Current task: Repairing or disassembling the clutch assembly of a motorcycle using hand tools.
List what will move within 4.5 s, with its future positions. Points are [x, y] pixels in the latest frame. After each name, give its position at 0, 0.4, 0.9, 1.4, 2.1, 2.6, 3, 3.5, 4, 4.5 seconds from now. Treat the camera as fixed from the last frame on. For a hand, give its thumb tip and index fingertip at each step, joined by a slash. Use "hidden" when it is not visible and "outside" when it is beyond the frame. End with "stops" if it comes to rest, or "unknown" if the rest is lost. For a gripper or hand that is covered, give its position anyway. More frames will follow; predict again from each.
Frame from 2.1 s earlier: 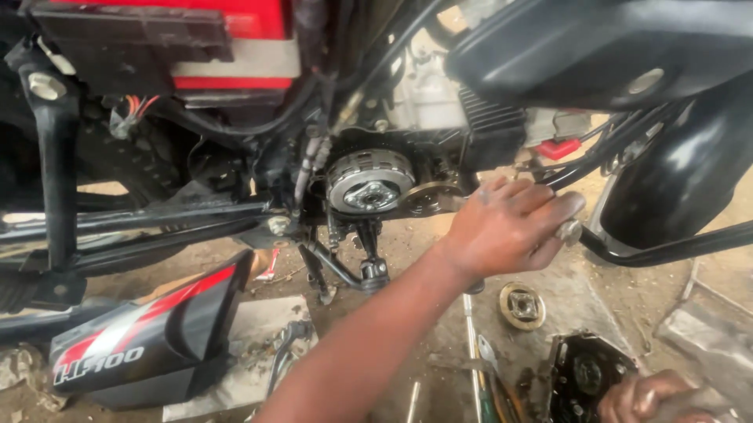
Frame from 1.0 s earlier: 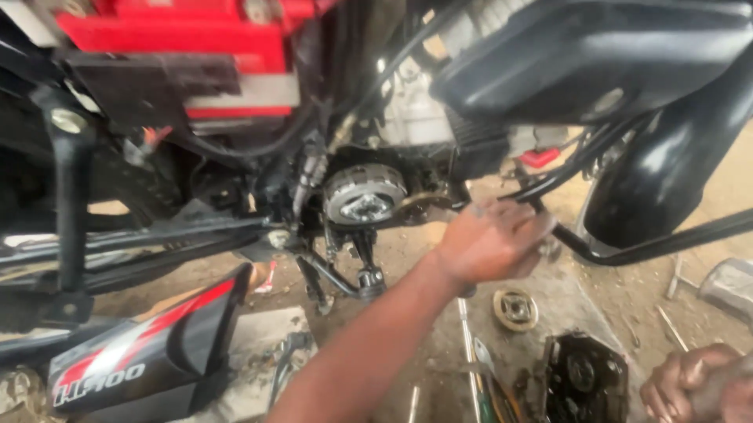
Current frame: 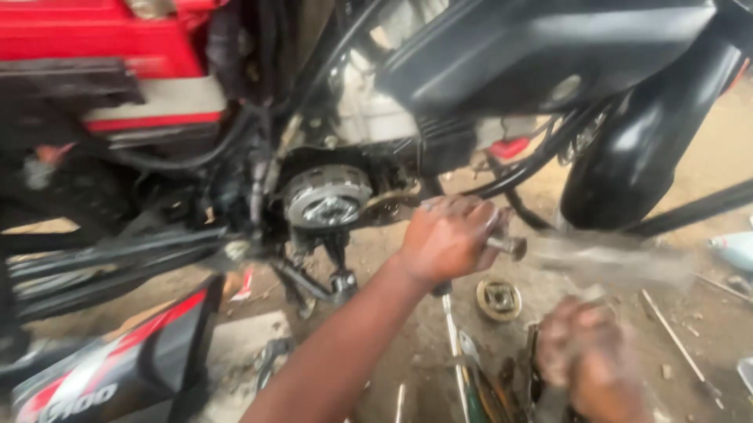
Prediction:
steel hammer with metal handle: [598, 280] [693, 317] [580, 272] [603, 310] [629, 353] [612, 275] [623, 329] [632, 374] [668, 354] [703, 281]
left hand: [491, 235]/[498, 211] [498, 238]/[496, 210] [496, 223]/[488, 208] [501, 221]/[496, 203] [505, 232]/[502, 210] [500, 230]/[494, 212] [507, 236]/[505, 210] [508, 238]/[496, 228] [508, 238]/[499, 217] [505, 245]/[504, 229]
right hand: [660, 328]/[641, 329] [678, 367]/[639, 369] [567, 302]/[541, 318] unknown

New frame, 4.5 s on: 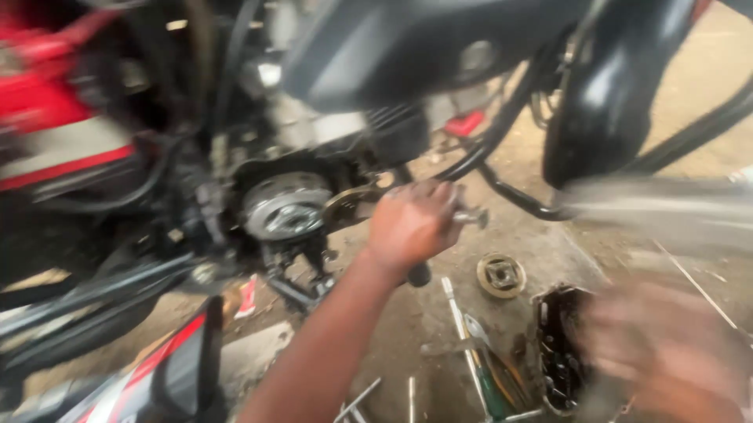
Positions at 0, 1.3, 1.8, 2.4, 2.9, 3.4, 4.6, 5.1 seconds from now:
steel hammer with metal handle: [665, 229] [457, 361] [446, 352] stops
steel chisel: [429, 213] hidden [419, 417] stops
grey cloth rag: hidden hidden hidden outside [387, 188] [338, 207] [302, 249] [358, 208]
left hand: [465, 222]/[460, 206] [402, 397]/[403, 393] outside outside outside [361, 395]/[386, 374] [318, 367]/[332, 353] [303, 353]/[312, 336]
right hand: [627, 293]/[588, 303] [454, 375]/[460, 387] outside/[556, 410] outside [372, 199]/[403, 171] [311, 284]/[290, 240] [347, 249]/[337, 236] [331, 235]/[341, 229]

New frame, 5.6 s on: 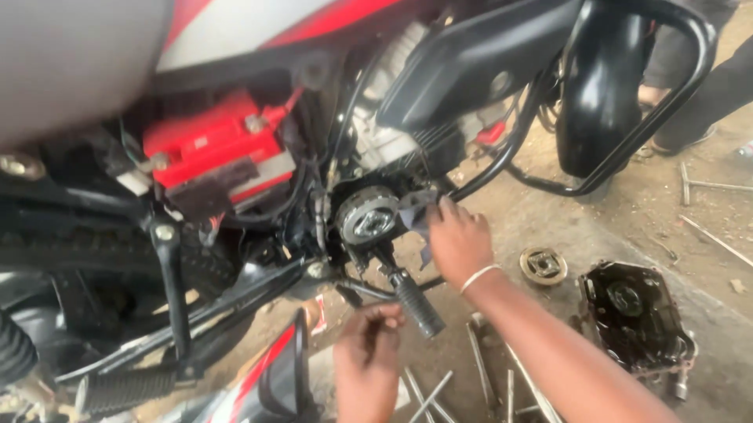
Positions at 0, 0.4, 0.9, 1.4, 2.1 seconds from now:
grey cloth rag: [419, 214] [424, 206] [520, 250] [429, 240] [408, 247]
left hand: [388, 329]/[394, 313] [394, 334]/[398, 322] [381, 340]/[385, 325] [428, 328]/[428, 317] [405, 328]/[406, 309]
right hand: [439, 231]/[437, 208] [418, 232]/[424, 220] [563, 213]/[543, 225] [418, 244]/[421, 235] [435, 213]/[418, 215]

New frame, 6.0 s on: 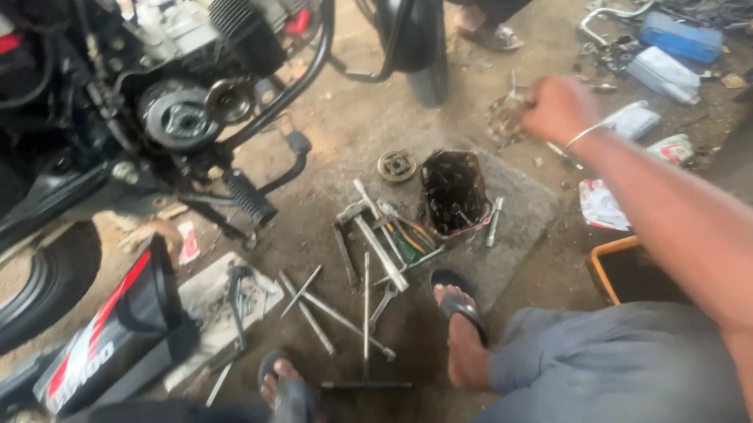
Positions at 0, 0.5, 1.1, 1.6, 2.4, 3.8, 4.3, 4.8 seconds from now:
grey cloth rag: hidden [282, 368] [318, 247] [259, 228] [337, 238] [273, 251] [269, 244] [287, 228]
round metal rotor cover with green gasket: [508, 120] [486, 121] [414, 153] [277, 189] [299, 229] [309, 233] [278, 194] [294, 230]
left hand: [315, 402]/[301, 400] [298, 368]/[297, 344] [329, 249]/[329, 238] [269, 183]/[288, 172] [288, 238]/[282, 223] [287, 231]/[282, 226] [276, 208]/[275, 200] [301, 254]/[281, 226]
right hand: [517, 114]/[530, 104] [501, 117]/[516, 113] [439, 146]/[438, 142] [302, 210]/[308, 197] [392, 248]/[384, 206] [372, 165]/[366, 165] [358, 229]/[327, 253] [302, 242]/[288, 198]

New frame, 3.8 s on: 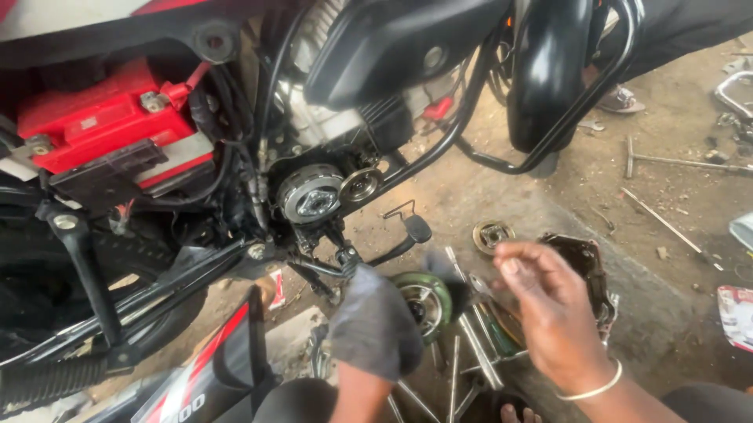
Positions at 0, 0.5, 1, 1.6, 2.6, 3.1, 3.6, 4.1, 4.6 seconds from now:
grey cloth rag: [379, 323] [380, 320] [412, 316] [353, 325] [380, 329] [339, 328] [322, 349] [381, 319] [317, 318]
round metal rotor cover with green gasket: [418, 308] [403, 277] [408, 308] [337, 330] [319, 349] [333, 352] [295, 394] [327, 343] [370, 340]
left hand: [394, 302]/[390, 297] [402, 295]/[397, 281] [414, 336]/[394, 301] [308, 307]/[343, 297] [259, 316]/[316, 289] [282, 336]/[331, 306] [281, 339]/[324, 298] [280, 320]/[304, 296] [332, 353]/[344, 324]
right hand: [516, 260]/[503, 254] [471, 309]/[429, 326] [453, 361]/[423, 291] [355, 403]/[353, 343] [440, 354]/[444, 322] [317, 419]/[352, 337] outside/[324, 371] [436, 374]/[437, 341] [353, 378]/[365, 303]

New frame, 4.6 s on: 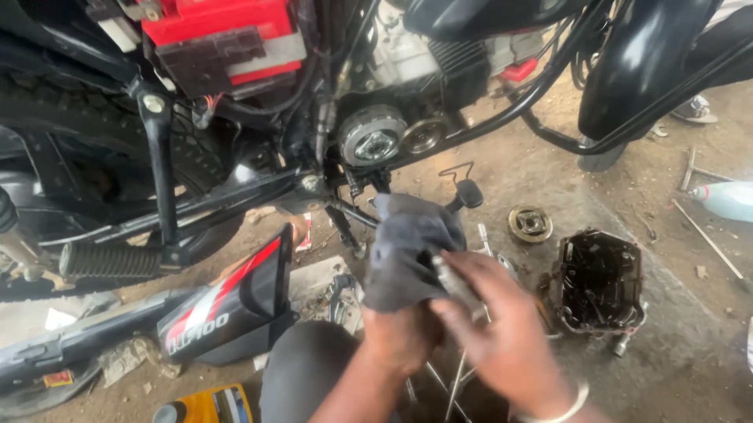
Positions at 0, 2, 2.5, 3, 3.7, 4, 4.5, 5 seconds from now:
round metal rotor cover with green gasket: [456, 284] [479, 191] [448, 164] [436, 156] [431, 154] [431, 154] [427, 155] [424, 157]
right hand: [434, 316]/[455, 249] [509, 170]/[478, 149] [412, 182]/[469, 131] [410, 170]/[466, 131] [414, 174]/[460, 143] [413, 171]/[456, 143] [441, 155]/[453, 144] [444, 155]/[450, 149]

